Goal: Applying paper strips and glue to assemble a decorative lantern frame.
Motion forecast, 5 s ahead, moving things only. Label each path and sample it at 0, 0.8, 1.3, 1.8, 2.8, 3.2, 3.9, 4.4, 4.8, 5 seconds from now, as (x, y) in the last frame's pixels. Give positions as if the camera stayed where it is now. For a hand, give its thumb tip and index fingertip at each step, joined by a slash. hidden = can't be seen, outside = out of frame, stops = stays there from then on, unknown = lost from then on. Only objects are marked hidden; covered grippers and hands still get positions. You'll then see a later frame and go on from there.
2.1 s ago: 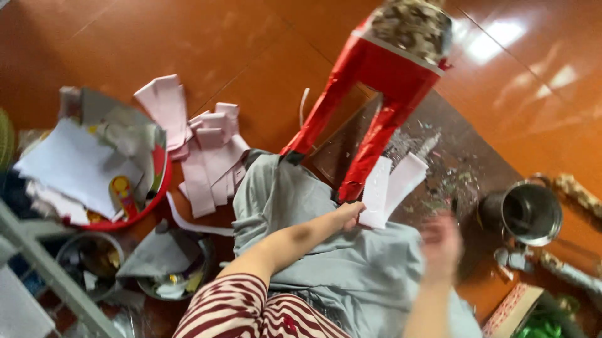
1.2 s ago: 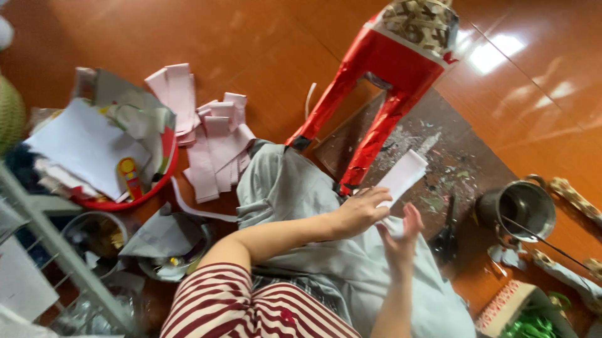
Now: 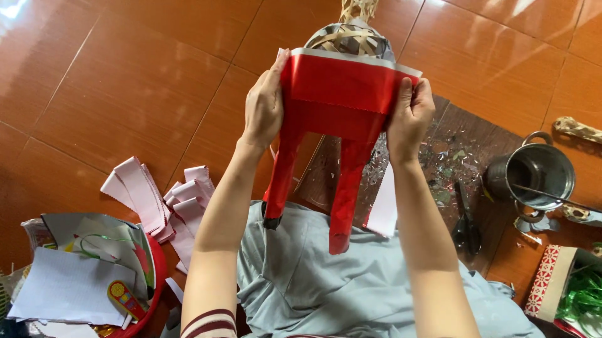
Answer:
red and grey paper-covered bamboo horse frame: (334, 103) (337, 107) (331, 106) (329, 84) (338, 109) stops
wooden glue stick: (555, 198) (555, 198) (555, 198) (555, 198) (576, 198) (584, 198) (516, 188) (398, 189) (391, 222) (393, 249)
red paper strip with white back: (341, 80) (342, 89) (334, 87) (329, 71) stops
red paper strip with white back: (384, 205) (384, 205) (384, 205) (381, 181) (392, 197) (387, 190) (386, 192) (382, 189) stops
left hand: (276, 79)/(285, 50) (283, 84)/(296, 70) (281, 88)/(293, 77) (265, 191)/(273, 201) (366, 209)/(373, 214) stops
right hand: (409, 81)/(396, 93) (394, 100)/(399, 79) (385, 114)/(368, 102) (367, 215)/(374, 200) (387, 234)/(390, 234) (540, 193)/(552, 174) (516, 213)/(513, 209) (411, 219)/(406, 203) (406, 253)/(399, 239) (406, 284)/(404, 270)

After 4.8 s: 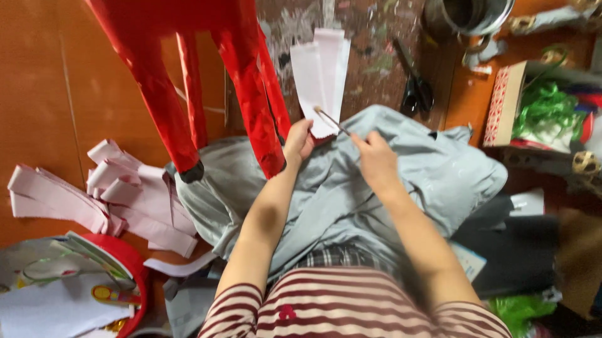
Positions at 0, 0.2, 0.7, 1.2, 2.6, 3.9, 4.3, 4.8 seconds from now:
red and grey paper-covered bamboo horse frame: (193, 28) (193, 28) (193, 28) (193, 28) (193, 28) (193, 28) outside outside
wooden glue stick: (334, 123) (345, 149) (347, 118) (337, 99) (317, 130) stops
red paper strip with white back: (310, 86) (314, 88) (321, 111) (323, 116) (319, 155) outside outside outside
red paper strip with white back: (328, 56) (334, 63) (289, 51) stops
left hand: (312, 119)/(321, 115) (313, 118)/(322, 116) (317, 132)/(328, 130) (319, 139)/(332, 136) (303, 146)/(319, 140) outside outside outside
right hand: (361, 146)/(350, 136) (369, 177)/(364, 164) (369, 158)/(360, 135) (355, 135)/(346, 113) (343, 168)/(347, 146) outside outside outside

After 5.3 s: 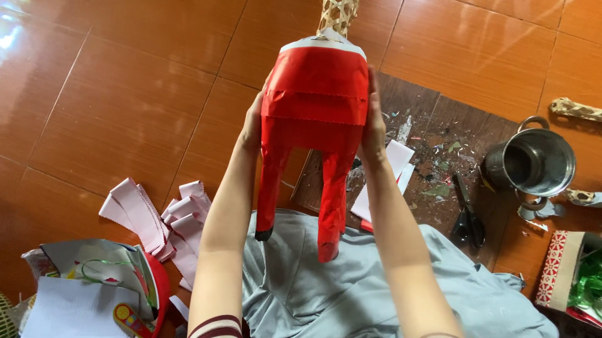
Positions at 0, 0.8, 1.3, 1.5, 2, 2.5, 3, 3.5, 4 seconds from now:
red and grey paper-covered bamboo horse frame: (315, 105) (324, 117) (297, 127) (220, 153) (224, 167) (225, 167) (226, 167) (206, 150) (206, 150)
wooden glue stick: (393, 240) (393, 240) (393, 240) (393, 240) (393, 240) (393, 240) (393, 240) (393, 222) (393, 224)
red paper strip with white back: (318, 72) (327, 85) hidden hidden hidden hidden hidden hidden hidden
red paper strip with white back: (390, 167) (390, 167) (390, 167) (390, 167) (390, 167) (390, 167) (390, 167) (390, 167) (369, 155)
left hand: (266, 90)/(283, 83) (248, 111)/(265, 92) (262, 213)/(251, 166) (249, 204)/(244, 165) (224, 167)/(235, 154) (216, 176)/(219, 172) (241, 177)/(232, 165) (331, 211)/(331, 200) (355, 182)/(344, 175)
right hand: (377, 93)/(379, 65) (391, 132)/(388, 109) (326, 241)/(340, 170) (295, 193)/(299, 167) (288, 200)/(288, 189) (307, 192)/(309, 168) (355, 237)/(352, 230) (386, 239)/(395, 224) (399, 237)/(401, 221)

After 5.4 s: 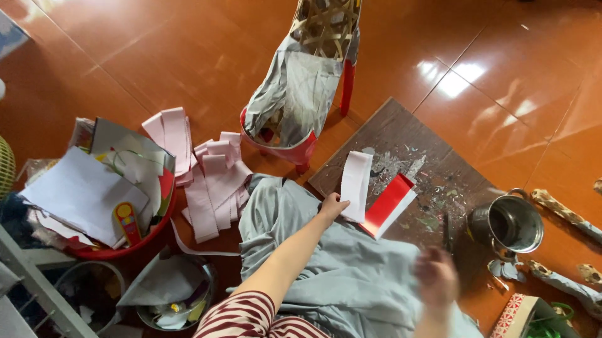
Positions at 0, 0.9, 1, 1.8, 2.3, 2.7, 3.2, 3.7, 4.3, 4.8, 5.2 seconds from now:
wooden glue stick: hidden (364, 179) (366, 174) (358, 235) (378, 183) (375, 187) (367, 216) (360, 246) stops
red paper strip with white back: (356, 185) (358, 184) (359, 184) (372, 184) (370, 183) (369, 182) (368, 189) (368, 209) (350, 214) (242, 162) (232, 133)
left hand: (351, 200)/(346, 198) (346, 211)/(348, 205) (347, 211)/(352, 208) (353, 205)/(359, 207) (352, 211)/(358, 213) (353, 207)/(358, 208) (357, 191)/(368, 188) (360, 204)/(366, 205) (351, 224)/(353, 212) (211, 161)/(214, 159) (219, 110)/(228, 105)
right hand: (431, 262)/(431, 248) (371, 210)/(371, 193) (373, 204)/(373, 187) (363, 267)/(364, 254) (376, 207)/(377, 200) (381, 213)/(386, 199) (381, 238)/(387, 232) (372, 238)/(394, 224) (359, 226)/(380, 206) (323, 186)/(323, 179) (315, 144)/(312, 141)

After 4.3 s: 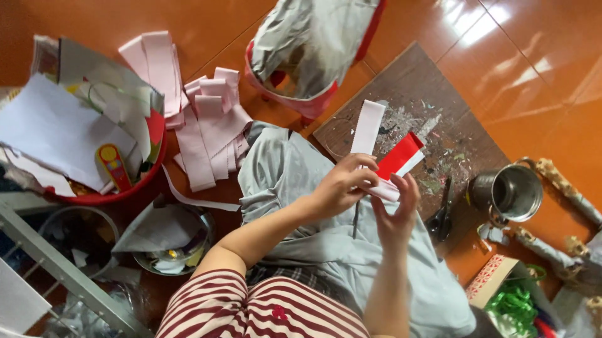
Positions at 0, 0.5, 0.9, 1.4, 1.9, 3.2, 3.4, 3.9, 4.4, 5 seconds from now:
red and grey paper-covered bamboo horse frame: (310, 47) (310, 47) (310, 47) (321, 24) (319, 36) (340, 28) (340, 28) (340, 28) (321, 7) (331, 22)
wooden glue stick: (357, 218) (357, 218) (357, 218) (357, 218) (357, 218) (357, 218) (356, 197) (366, 180) (382, 148) (414, 79)
red paper strip with white back: (379, 188) (273, 120) (261, 82) (265, 78) (276, 91) (309, 80) stops
left hand: (368, 192)/(374, 181) (213, 107)/(217, 105) (224, 41)/(235, 36) (247, 18)/(252, 32) (251, 22)/(270, 13) (243, 51)/(252, 36) (227, 78)/(236, 70) (302, 1)/outside outside (329, 6)/(327, 22)
right hand: (377, 196)/(404, 177) (342, 147)/(342, 140) (338, 98)/(335, 93) (336, 83)/(336, 68) (350, 95)/(344, 80) (351, 95)/(368, 77) (359, 161)/(365, 153) (373, 183)/(375, 177) (481, 199)/(482, 191) (429, 127)/(433, 111)

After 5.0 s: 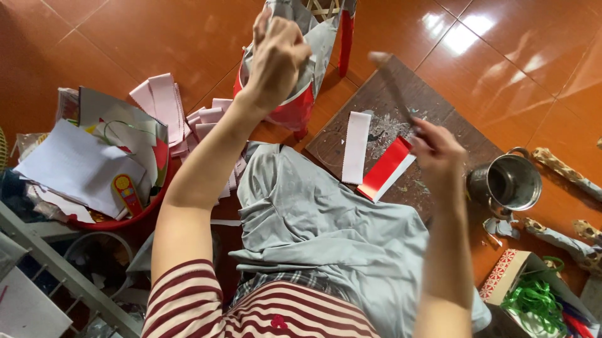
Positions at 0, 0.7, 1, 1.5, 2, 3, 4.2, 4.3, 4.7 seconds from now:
red and grey paper-covered bamboo horse frame: (306, 56) (313, 45) (307, 49) (293, 54) (287, 83) (300, 74) stops
wooden glue stick: (397, 94) (334, 99) (362, 106) (386, 173) (396, 191) (534, 221) (390, 171) (389, 158) (387, 164)
red paper strip with white back: (356, 147) (356, 147) (356, 147) (356, 147) (356, 147) (376, 162) (381, 163) (381, 162) (383, 150)
left hand: (303, 44)/(303, 57) (292, 54)/(300, 43) (298, 42)/(295, 36) (280, 26)/(268, 14) (270, 45)/(280, 63) (372, 198)/(362, 169) (365, 184)/(360, 184) (365, 185)/(359, 185) (373, 181)/(362, 168)
right hand: (415, 137)/(416, 122) (354, 133)/(348, 126) (376, 151)/(369, 143) (393, 200)/(389, 193) (402, 208)/(398, 200) (536, 240)/(539, 236) (404, 196)/(405, 181) (400, 185)/(399, 170) (391, 196)/(396, 178)

